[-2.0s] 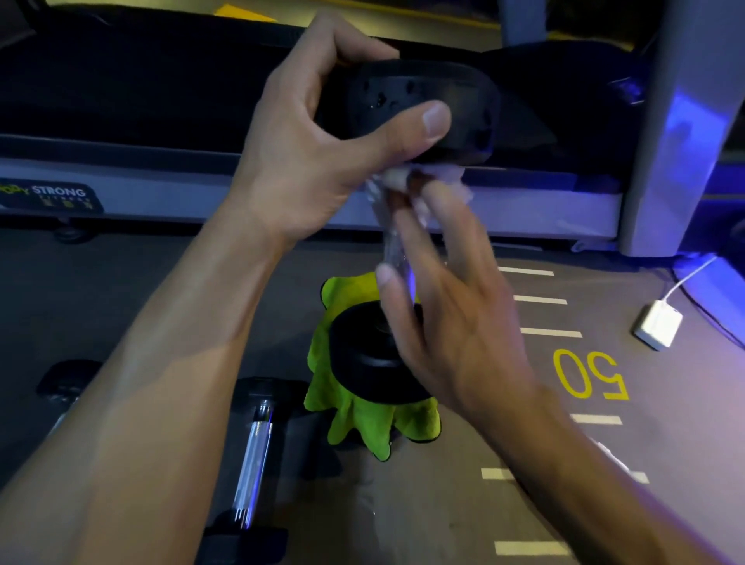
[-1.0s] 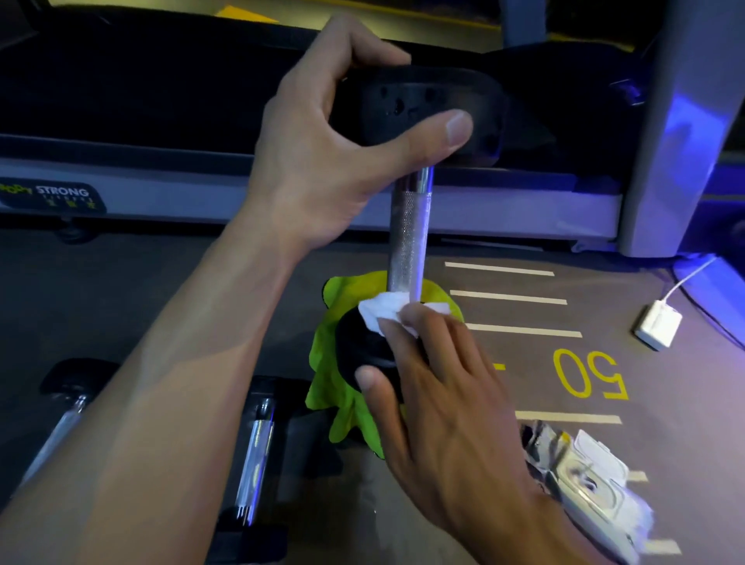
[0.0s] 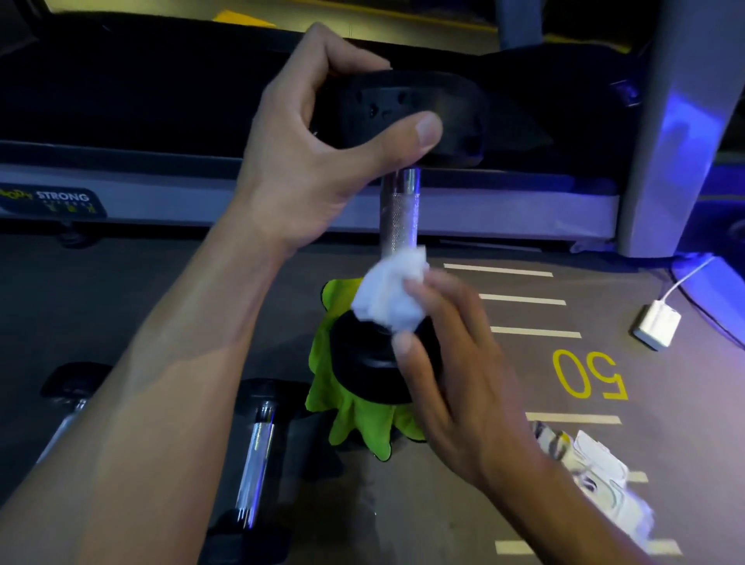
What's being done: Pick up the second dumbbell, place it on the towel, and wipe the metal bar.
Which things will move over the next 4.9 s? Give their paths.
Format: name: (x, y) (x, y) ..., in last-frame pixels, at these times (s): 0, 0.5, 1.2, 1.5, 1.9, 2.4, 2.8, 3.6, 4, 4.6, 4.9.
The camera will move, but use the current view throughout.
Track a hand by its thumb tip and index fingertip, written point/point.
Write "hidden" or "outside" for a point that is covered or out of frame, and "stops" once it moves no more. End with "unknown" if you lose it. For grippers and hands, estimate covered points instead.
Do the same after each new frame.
black dumbbell with chrome bar: (399, 233) (387, 243) (393, 249) (394, 252) (394, 249) (402, 251) (401, 248) (400, 251) (402, 239) (391, 248) (396, 255)
white wet wipe: (390, 291) (381, 194) (433, 279) (410, 289) (393, 335) (382, 335) (397, 305) (392, 252) (382, 258) (395, 235) (391, 216)
left hand: (427, 126)/(374, 89) (405, 122)/(358, 90) (408, 140)/(367, 90) (419, 138)/(371, 92) (416, 137)/(366, 93) (430, 140)/(377, 94) (432, 139)/(381, 93) (432, 135)/(380, 94) (432, 128)/(381, 89) (409, 124)/(358, 86) (426, 133)/(375, 90)
right hand: (405, 325)/(406, 277) (361, 248)/(387, 190) (470, 266)/(442, 275) (406, 305)/(400, 305) (402, 349)/(402, 363) (395, 347)/(364, 343) (401, 325)/(395, 318) (400, 270)/(412, 270) (389, 281)/(384, 273) (411, 252)/(405, 244) (419, 235)/(401, 221)

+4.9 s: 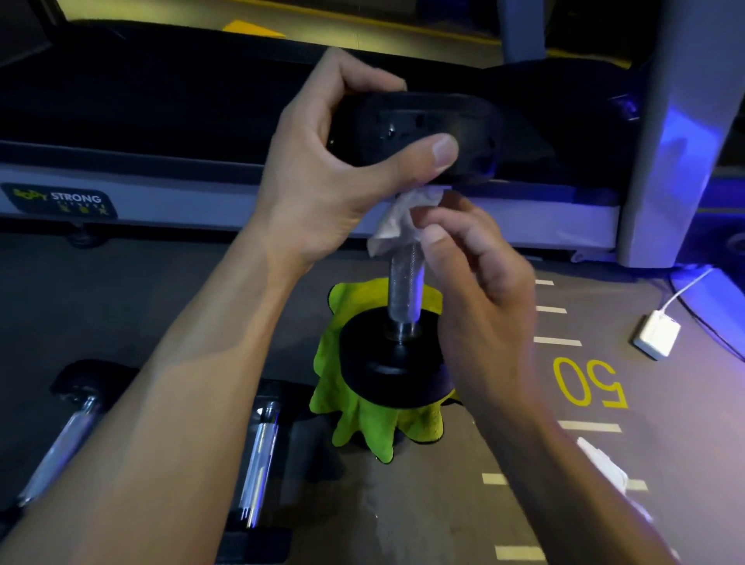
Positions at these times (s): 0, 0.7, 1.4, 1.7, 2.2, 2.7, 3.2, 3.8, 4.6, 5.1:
black dumbbell with chrome bar: (406, 259) (401, 256) (386, 259) (387, 248) (388, 251) (395, 263) (406, 263) (413, 256) (414, 260) (419, 262)
white wet wipe: (402, 221) (363, 254) (383, 209) (366, 225) (356, 228) (372, 231) (399, 256) (399, 282) (429, 317) (430, 319)
left hand: (438, 145)/(390, 104) (426, 146)/(377, 105) (410, 134)/(361, 99) (411, 136)/(364, 100) (408, 140)/(361, 102) (422, 139)/(373, 103) (442, 150)/(391, 108) (443, 154)/(394, 115) (458, 158)/(401, 109) (465, 163)/(409, 112)
right hand: (429, 240)/(411, 227) (411, 198)/(386, 200) (402, 225)/(407, 203) (382, 187)/(381, 198) (356, 197)/(363, 207) (360, 208)/(368, 226) (350, 221)/(367, 226) (382, 238)/(378, 277) (409, 344)/(393, 321) (417, 341)/(391, 314)

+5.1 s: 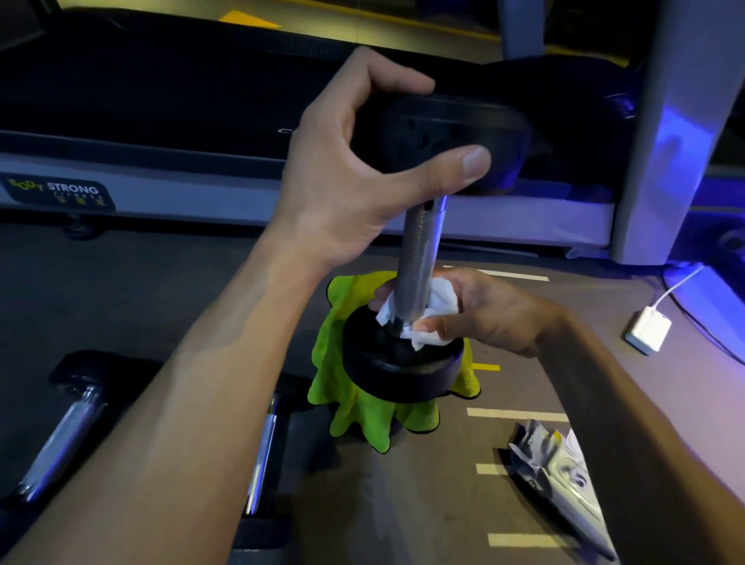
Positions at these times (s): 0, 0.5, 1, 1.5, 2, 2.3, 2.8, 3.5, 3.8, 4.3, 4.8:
white wet wipe: (428, 310) (416, 326) (419, 331) (440, 313) (388, 325) (453, 293) (409, 292) (404, 226) (434, 235) (411, 303) (405, 282)
left hand: (464, 156)/(410, 106) (458, 143)/(403, 99) (456, 141)/(404, 102) (458, 138)/(406, 100) (456, 148)/(404, 107) (464, 141)/(410, 102) (456, 143)/(408, 100) (462, 141)/(408, 101) (464, 154)/(412, 108) (465, 153)/(412, 109) (470, 140)/(418, 101)
right hand: (416, 332)/(390, 305) (418, 310)/(403, 323) (421, 334)/(400, 332) (431, 316)/(425, 326) (400, 338)/(366, 343) (467, 286)/(432, 272) (427, 229)/(395, 252) (439, 185)/(411, 194) (427, 211)/(391, 237) (406, 282)/(415, 298) (412, 257)/(406, 278)

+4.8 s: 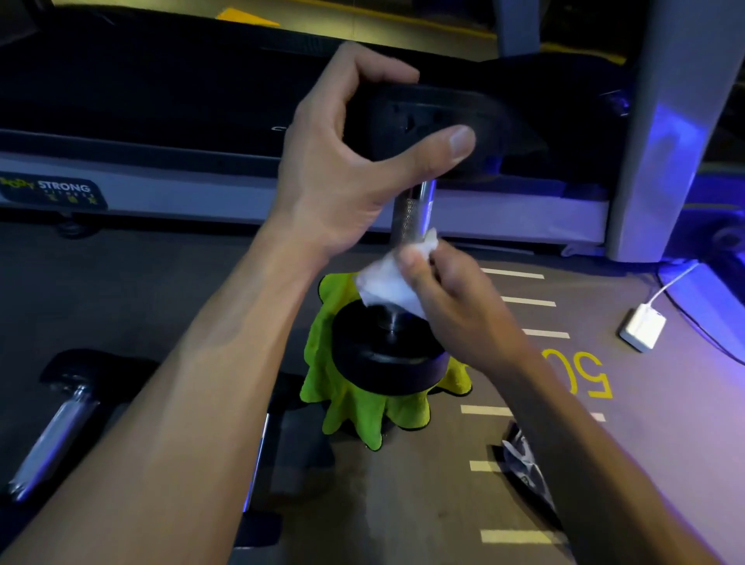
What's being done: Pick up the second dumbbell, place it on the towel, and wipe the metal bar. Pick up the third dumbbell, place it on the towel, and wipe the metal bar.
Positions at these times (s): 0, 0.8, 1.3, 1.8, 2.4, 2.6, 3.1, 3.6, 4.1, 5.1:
black dumbbell with chrome bar: (409, 239) (416, 249) (409, 250) (405, 251) (343, 247) (219, 291) (108, 450) (148, 426) (156, 445) (156, 445)
black dumbbell with chrome bar: (50, 443) (50, 443) (50, 443) (50, 443) (50, 443) (50, 443) (50, 443) (50, 443) outside (249, 230)
white wet wipe: (392, 280) (399, 240) (394, 279) (392, 307) (397, 312) (335, 358) (231, 480) (221, 451) (192, 449) (375, 338)
left hand: (452, 135)/(402, 96) (479, 144)/(416, 98) (468, 153)/(407, 99) (444, 216)/(358, 113) (353, 222)/(362, 249) (249, 256)/(259, 278) (159, 419)/(147, 441) (180, 406)/(174, 430) (71, 419)/(50, 440) (273, 201)/(283, 201)
right hand: (399, 254)/(394, 275) (390, 221)/(404, 211) (382, 240)/(393, 239) (400, 275)/(385, 289) (433, 300)/(380, 312) (367, 335)/(319, 379) (240, 446)/(244, 483) (217, 451)/(221, 447) (201, 443)/(194, 443) (392, 341)/(388, 337)

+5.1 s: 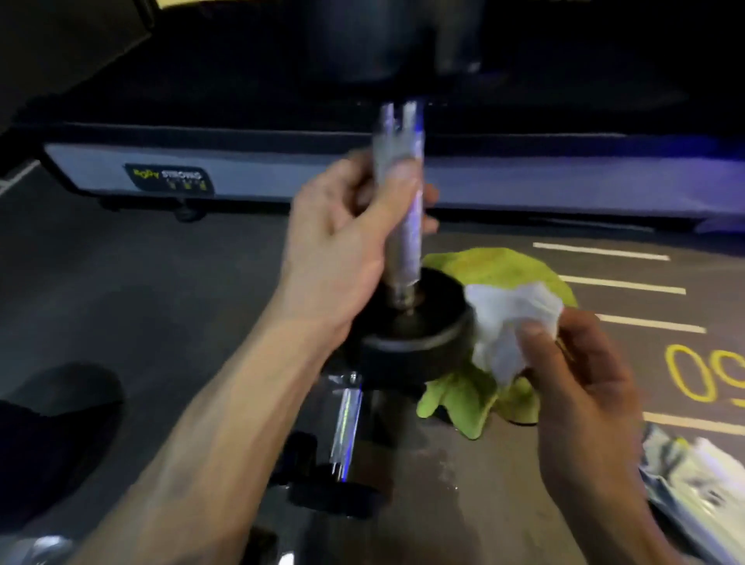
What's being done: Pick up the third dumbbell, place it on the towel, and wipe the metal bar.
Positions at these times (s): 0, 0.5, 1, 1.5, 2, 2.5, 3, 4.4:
black dumbbell with chrome bar: (400, 204) (566, 212) (595, 203) (541, 212) stops
white wet wipe: (509, 326) (641, 279) (517, 234) (621, 251) (561, 272) (546, 198) (535, 218) (561, 174)
left hand: (405, 173)/(414, 173) (580, 182)/(558, 176) (570, 149)/outside (618, 91)/(569, 20) (580, 23)/(582, 2) (579, 26)/(581, 3) (582, 25)/(584, 3) (590, 24)/(592, 2)
right hand: (533, 331)/(524, 325) (648, 288)/(663, 271) (547, 230)/(527, 232) (640, 256)/(634, 234) (559, 293)/(552, 295) (550, 222)/(536, 225) (532, 257)/(512, 251) (560, 227)/(552, 189)

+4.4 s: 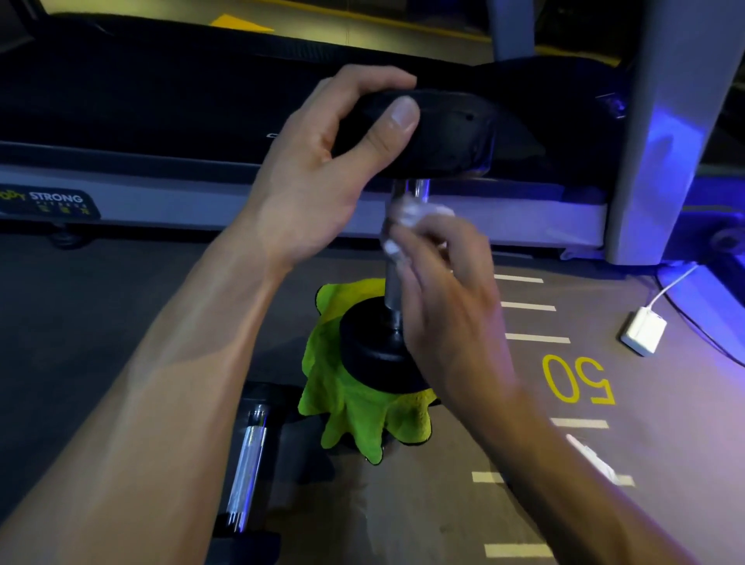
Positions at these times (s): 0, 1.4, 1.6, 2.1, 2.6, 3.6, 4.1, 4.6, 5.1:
black dumbbell with chrome bar: (400, 250) (399, 240) (398, 242) (395, 238) (402, 245) (380, 247) (379, 247) (374, 244) (380, 247)
white wet wipe: (411, 220) (408, 249) (410, 196) (403, 301) (394, 314) (403, 307) (410, 247) (385, 218) (414, 184)
left hand: (403, 108)/(410, 88) (399, 109)/(396, 85) (399, 110)/(396, 89) (395, 105)/(388, 85) (405, 113)/(398, 89) (349, 123)/(355, 105) (372, 109)/(358, 98) (356, 109)/(345, 101) (375, 113)/(361, 102)
right hand: (414, 265)/(405, 233) (400, 311)/(406, 253) (412, 252)/(415, 196) (396, 334)/(381, 330) (409, 334)/(383, 331) (400, 306)/(403, 301) (422, 270)/(418, 269) (382, 281)/(373, 237) (391, 253)/(392, 202)

